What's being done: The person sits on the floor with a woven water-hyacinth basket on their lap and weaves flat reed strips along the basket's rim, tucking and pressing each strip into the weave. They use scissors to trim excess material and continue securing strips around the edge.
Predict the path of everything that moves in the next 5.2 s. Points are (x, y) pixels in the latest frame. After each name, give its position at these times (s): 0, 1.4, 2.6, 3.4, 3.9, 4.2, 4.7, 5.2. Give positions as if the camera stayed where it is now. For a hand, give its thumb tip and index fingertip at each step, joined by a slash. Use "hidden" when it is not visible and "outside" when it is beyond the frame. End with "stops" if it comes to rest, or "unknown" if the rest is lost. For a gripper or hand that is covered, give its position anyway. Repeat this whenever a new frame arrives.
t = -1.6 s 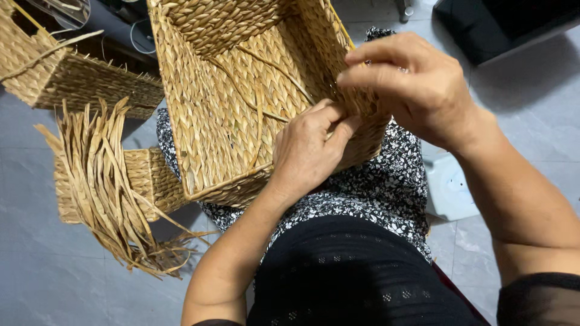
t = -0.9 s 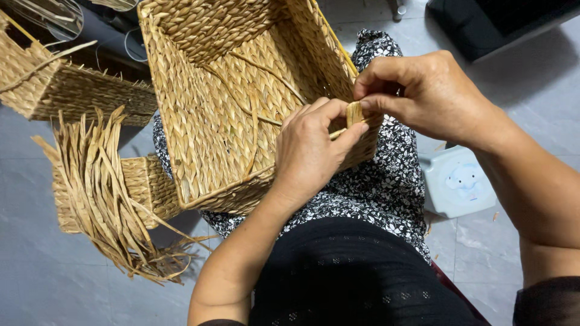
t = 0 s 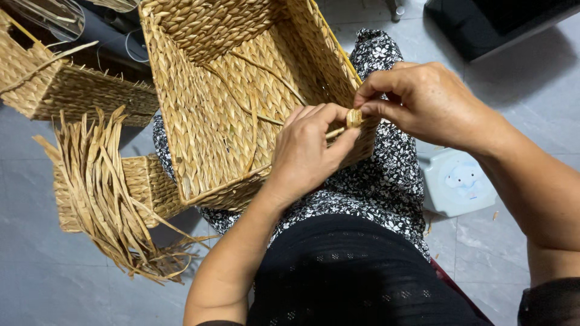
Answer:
large woven rectangular basket: (254, 98) (257, 97) (261, 95) (273, 97) (262, 88) (262, 92) (256, 93) (259, 98)
short flat reed strip: (354, 118) (366, 125) (376, 115) (395, 142) (359, 138) (353, 129) hidden hidden
long flat reed strip: (254, 120) (254, 120) (254, 120) (273, 116) (282, 70) (313, 31) (430, 103) (395, 149)
left hand: (354, 131)/(345, 123) (354, 113)/(347, 122) (375, 114)/(367, 112) (277, 133)/(269, 127) (270, 108)/(265, 107) (274, 80)/(280, 89) (335, 160)/(332, 155) (342, 190)/(335, 185)
right hand: (363, 110)/(361, 101) (395, 132)/(388, 119) (379, 119)/(383, 103) (395, 148)/(398, 151) (363, 145)/(368, 144) (354, 133)/(357, 131) (463, 83)/(442, 95) (431, 168)/(431, 150)

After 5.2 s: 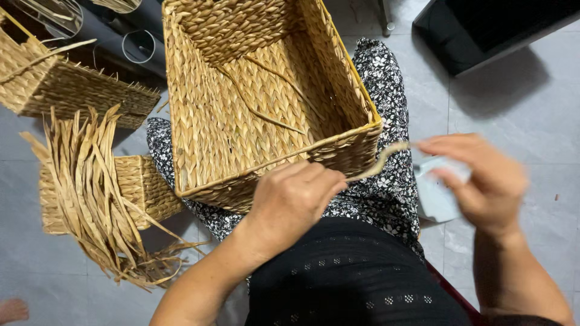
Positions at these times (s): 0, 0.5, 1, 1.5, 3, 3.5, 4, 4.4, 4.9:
long flat reed strip: (394, 149) (411, 132) (402, 131) (406, 128) (402, 62) (372, 53) (399, 54) (369, 37) (371, 22)
left hand: (344, 187)/(337, 182) (355, 152)/(361, 129) (342, 132)/(353, 123) (360, 132)/(358, 131) (369, 133)/(361, 129) (366, 129)/(359, 128) (364, 126)/(353, 128) stops
right hand: (429, 167)/(428, 150) (420, 139)/(412, 132) (412, 131)/(407, 122) (406, 135)/(408, 111) (398, 39)/(377, 30) unknown

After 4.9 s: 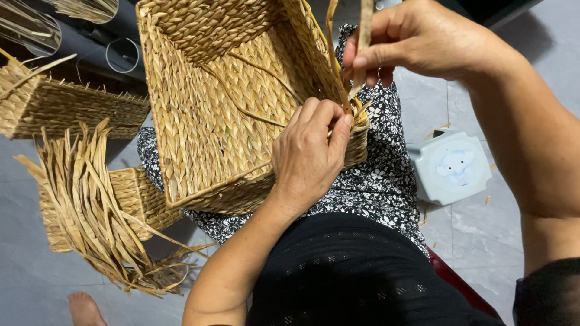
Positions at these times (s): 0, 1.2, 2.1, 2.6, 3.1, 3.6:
long flat reed strip: (349, 9) (338, 30) (350, 18) (353, 19) (296, 28) (299, 26)
left hand: (350, 117)/(337, 121) (355, 132)/(342, 119) (353, 126)/(342, 120) stops
right hand: (361, 50)/(349, 56) (350, 84)/(337, 85) (352, 102)/(336, 98) (358, 114)/(322, 82) (370, 134)/(371, 125) (357, 131)/(368, 125)

